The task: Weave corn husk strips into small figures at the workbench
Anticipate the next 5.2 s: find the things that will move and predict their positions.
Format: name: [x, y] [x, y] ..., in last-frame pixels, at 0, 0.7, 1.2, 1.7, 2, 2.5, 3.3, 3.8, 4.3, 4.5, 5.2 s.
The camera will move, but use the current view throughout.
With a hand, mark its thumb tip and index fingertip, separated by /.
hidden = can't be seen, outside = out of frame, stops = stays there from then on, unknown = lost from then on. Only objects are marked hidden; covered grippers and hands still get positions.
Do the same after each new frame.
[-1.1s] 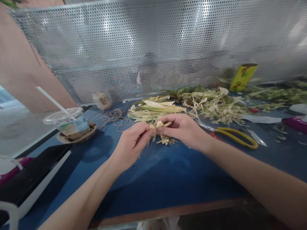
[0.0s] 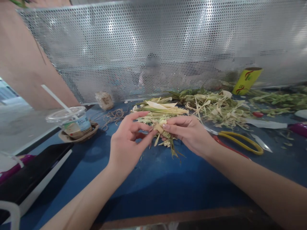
left hand: [155, 130]/[147, 114] [156, 133]/[145, 109] [157, 130]/[144, 107] [156, 133]/[138, 98] [156, 126]/[140, 105] [154, 127]/[148, 115] [156, 127]/[146, 114] [164, 139]/[159, 119] [155, 129]/[155, 126] [156, 130]/[156, 128] [160, 133]/[161, 123]
right hand: [165, 128]/[163, 129] [162, 129]/[161, 124] [164, 126]/[163, 122] [163, 124]/[162, 120] [165, 124]/[163, 119] [162, 128]/[157, 122] [163, 125]/[159, 121] [163, 126]/[160, 121] [160, 130]/[162, 118] [158, 134]/[160, 120] [162, 128]/[165, 116]

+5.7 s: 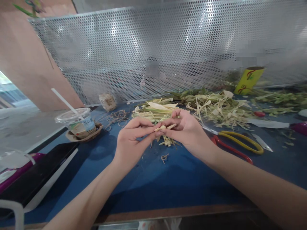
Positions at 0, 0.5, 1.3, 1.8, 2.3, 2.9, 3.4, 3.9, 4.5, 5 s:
woven corn husk figure: [163, 130] [161, 135] [157, 134] [159, 135] [160, 134] [159, 144] [159, 155] [157, 151] [155, 144] [154, 143]
left hand: [159, 132]/[162, 129] [155, 135]/[152, 145] [155, 127]/[148, 141] [157, 129]/[151, 142] [156, 131]/[149, 144] [154, 139]/[145, 151] [157, 144]/[145, 153] [156, 143]/[146, 152] [152, 138]/[143, 148] [148, 134]/[141, 147]
right hand: [160, 130]/[174, 119] [158, 139]/[170, 123] [153, 146]/[153, 123] [157, 141]/[156, 129] [157, 140]/[154, 126] [164, 140]/[152, 131] [164, 151]/[163, 153] [163, 149]/[167, 150] [168, 155]/[169, 150] [169, 151]/[167, 154]

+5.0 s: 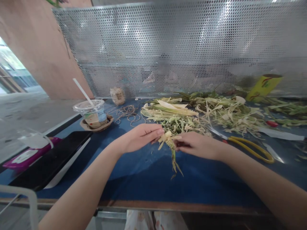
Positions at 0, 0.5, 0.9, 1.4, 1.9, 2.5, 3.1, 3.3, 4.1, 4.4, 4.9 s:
woven corn husk figure: [168, 139] [174, 152] [179, 153] [178, 148] [182, 150] [182, 146] [179, 144] [180, 145] [184, 146] [183, 138] [181, 139]
short piece of twine: hidden [174, 141] [176, 141] [173, 137] [177, 137] [176, 136] [179, 134] [177, 127] [180, 130] [178, 129] [179, 133]
left hand: [163, 130]/[155, 142] [170, 142]/[162, 152] [175, 143]/[169, 155] [173, 140]/[167, 150] [175, 142]/[168, 153] [174, 140]/[167, 151] [169, 138]/[163, 149] [169, 138]/[166, 147] [179, 143]/[173, 148] [178, 138]/[173, 141] [181, 139]/[177, 142]
right hand: [179, 148]/[177, 151] [179, 142]/[177, 144] [180, 145]/[181, 147] [178, 139]/[173, 142] [181, 135]/[180, 138] [177, 139]/[179, 138] [182, 132]/[183, 135] [182, 128]/[181, 127] [184, 129]/[180, 130] [185, 128]/[180, 130] [185, 132]/[178, 113]

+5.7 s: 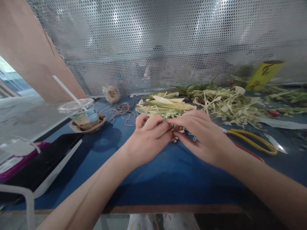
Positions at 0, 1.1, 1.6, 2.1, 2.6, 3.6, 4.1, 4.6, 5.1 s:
woven corn husk figure: [174, 135] [169, 132] [166, 132] [167, 132] [165, 133] [173, 138] [173, 134] [173, 133] [174, 136]
left hand: [172, 136]/[167, 138] [166, 132]/[165, 138] [163, 129]/[157, 141] [166, 127]/[160, 143] [165, 128]/[159, 142] [169, 136]/[165, 147] [168, 131]/[165, 145] [168, 125]/[162, 142] [169, 127]/[165, 145]
right hand: [177, 132]/[169, 124] [175, 131]/[167, 128] [175, 132]/[165, 129] [172, 142]/[159, 141] [166, 145]/[158, 148] [173, 134]/[178, 136] [177, 127]/[178, 133] [183, 127]/[183, 130] [178, 126]/[173, 123]

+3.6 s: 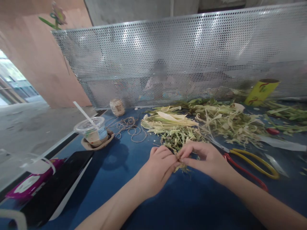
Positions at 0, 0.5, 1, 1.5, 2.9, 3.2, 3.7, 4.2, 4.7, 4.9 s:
left hand: [177, 162]/[173, 171] [176, 157]/[173, 171] [176, 152]/[171, 168] [177, 154]/[174, 170] [179, 158]/[173, 175] [178, 157]/[173, 175] [178, 156]/[174, 172] [179, 161]/[175, 172] [174, 157]/[171, 170] [172, 153]/[168, 168]
right hand: [181, 159]/[185, 162] [185, 155]/[186, 162] [190, 156]/[191, 161] [185, 153]/[181, 151] [184, 161]/[182, 164] [186, 163]/[180, 164] [184, 159]/[178, 158] [187, 162]/[177, 158] [188, 162]/[178, 152] [189, 168]/[177, 158]

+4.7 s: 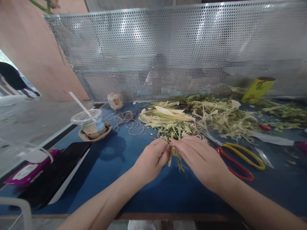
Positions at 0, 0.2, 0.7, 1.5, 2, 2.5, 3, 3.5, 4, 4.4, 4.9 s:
woven corn husk figure: [174, 152] [172, 152] [173, 154] [177, 156] [178, 154] [176, 156] [177, 153] [179, 149] [178, 142] stops
left hand: [169, 147]/[166, 159] [167, 144]/[163, 157] [168, 147]/[164, 160] [175, 152]/[172, 162] [173, 148]/[168, 161] [176, 152]/[170, 157] [173, 145]/[167, 144] [178, 148]/[171, 150] [176, 146]/[174, 153] [175, 145]/[173, 155] [175, 146]/[167, 135]
right hand: [182, 152]/[172, 142] [182, 157]/[172, 148] [179, 152]/[173, 150] [176, 153]/[176, 155] [181, 147]/[184, 153] [179, 150]/[183, 151] [177, 147]/[182, 146] [176, 141]/[182, 142] [177, 135]/[182, 138] [177, 133]/[183, 137] [179, 134]/[185, 138]

